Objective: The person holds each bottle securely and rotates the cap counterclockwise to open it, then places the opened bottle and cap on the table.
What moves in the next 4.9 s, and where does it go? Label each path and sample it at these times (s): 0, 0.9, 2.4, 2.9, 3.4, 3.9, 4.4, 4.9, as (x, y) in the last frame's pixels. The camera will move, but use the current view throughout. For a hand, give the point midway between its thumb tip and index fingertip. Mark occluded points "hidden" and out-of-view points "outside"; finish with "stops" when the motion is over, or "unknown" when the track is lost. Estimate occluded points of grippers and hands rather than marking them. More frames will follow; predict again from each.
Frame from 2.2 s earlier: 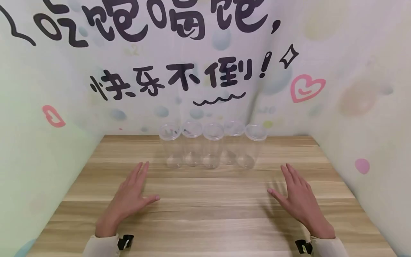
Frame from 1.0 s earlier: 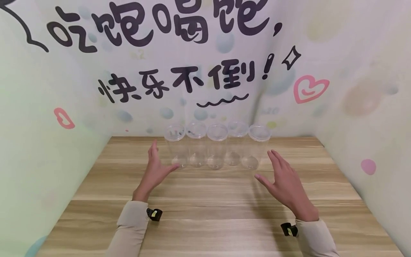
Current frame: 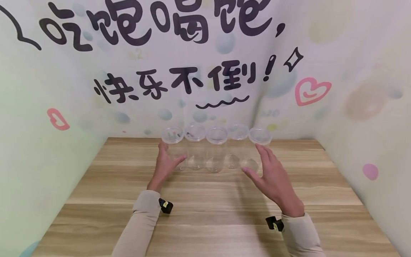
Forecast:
clear plastic jar: (176, 152) (184, 151) (207, 159) (207, 160) stops
clear round plastic lid: (173, 135) (191, 138) (228, 157) (228, 157) (227, 159) stops
left hand: (176, 147) (183, 148) (210, 163) (210, 164) (211, 166) stops
right hand: (249, 157) (243, 153) (226, 159) stops

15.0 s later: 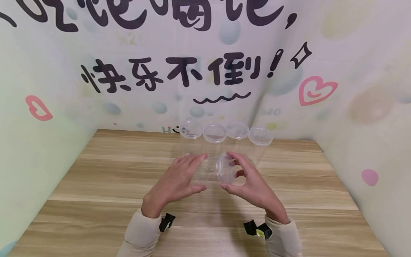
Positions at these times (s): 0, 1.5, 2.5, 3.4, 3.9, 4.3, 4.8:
clear plastic jar: (203, 167) (199, 166) (181, 157) (164, 147) (160, 148) stops
clear round plastic lid: (225, 168) (231, 166) (234, 164) (235, 166) (232, 171) (231, 174) (231, 175)
left hand: (206, 172) (201, 169) (182, 158) (164, 145) (161, 143) (160, 143) (158, 143)
right hand: (223, 169) (228, 167) (231, 165) (231, 166) (229, 169) stops

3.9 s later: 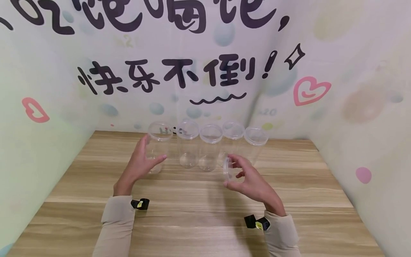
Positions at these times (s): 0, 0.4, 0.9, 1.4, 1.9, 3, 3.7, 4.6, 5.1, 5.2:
clear round plastic lid: (228, 171) (227, 173) (227, 175) (228, 176) (227, 177) (228, 178) (228, 180) (225, 181) stops
clear plastic jar: (188, 148) (188, 148) (188, 148) (188, 148) (188, 148) (188, 148) (188, 148) (187, 150) (181, 154) (181, 154)
clear round plastic lid: (187, 129) (187, 129) (187, 129) (187, 129) (187, 129) (187, 129) (187, 129) (185, 131) (179, 133) (179, 133)
left hand: (158, 144) (157, 143) (155, 143) (150, 144) (148, 148) (175, 152) (183, 141) (184, 143) stops
right hand: (225, 169) (224, 170) (224, 170) (225, 174) (224, 175) (225, 175) (224, 177) stops

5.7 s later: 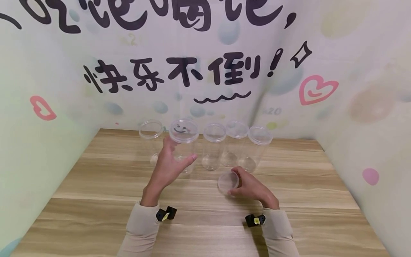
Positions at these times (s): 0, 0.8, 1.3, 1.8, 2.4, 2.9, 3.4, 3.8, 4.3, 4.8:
clear plastic jar: (184, 152) (186, 154) (187, 155) (189, 157) (200, 163) (204, 165) (204, 168) (202, 168) (199, 170) (199, 170)
clear round plastic lid: (184, 131) (188, 133) (190, 134) (194, 139) (213, 152) (223, 159) (224, 162) (222, 163) (219, 166) (219, 166)
left hand: (187, 144) (188, 146) (190, 149) (191, 150) (205, 161) (207, 165) (208, 167) (208, 168) (205, 171) (204, 171)
right hand: (229, 182) (229, 186) (229, 187) (228, 183) (225, 154) (222, 155) (222, 157) (219, 159) (215, 162) (215, 162)

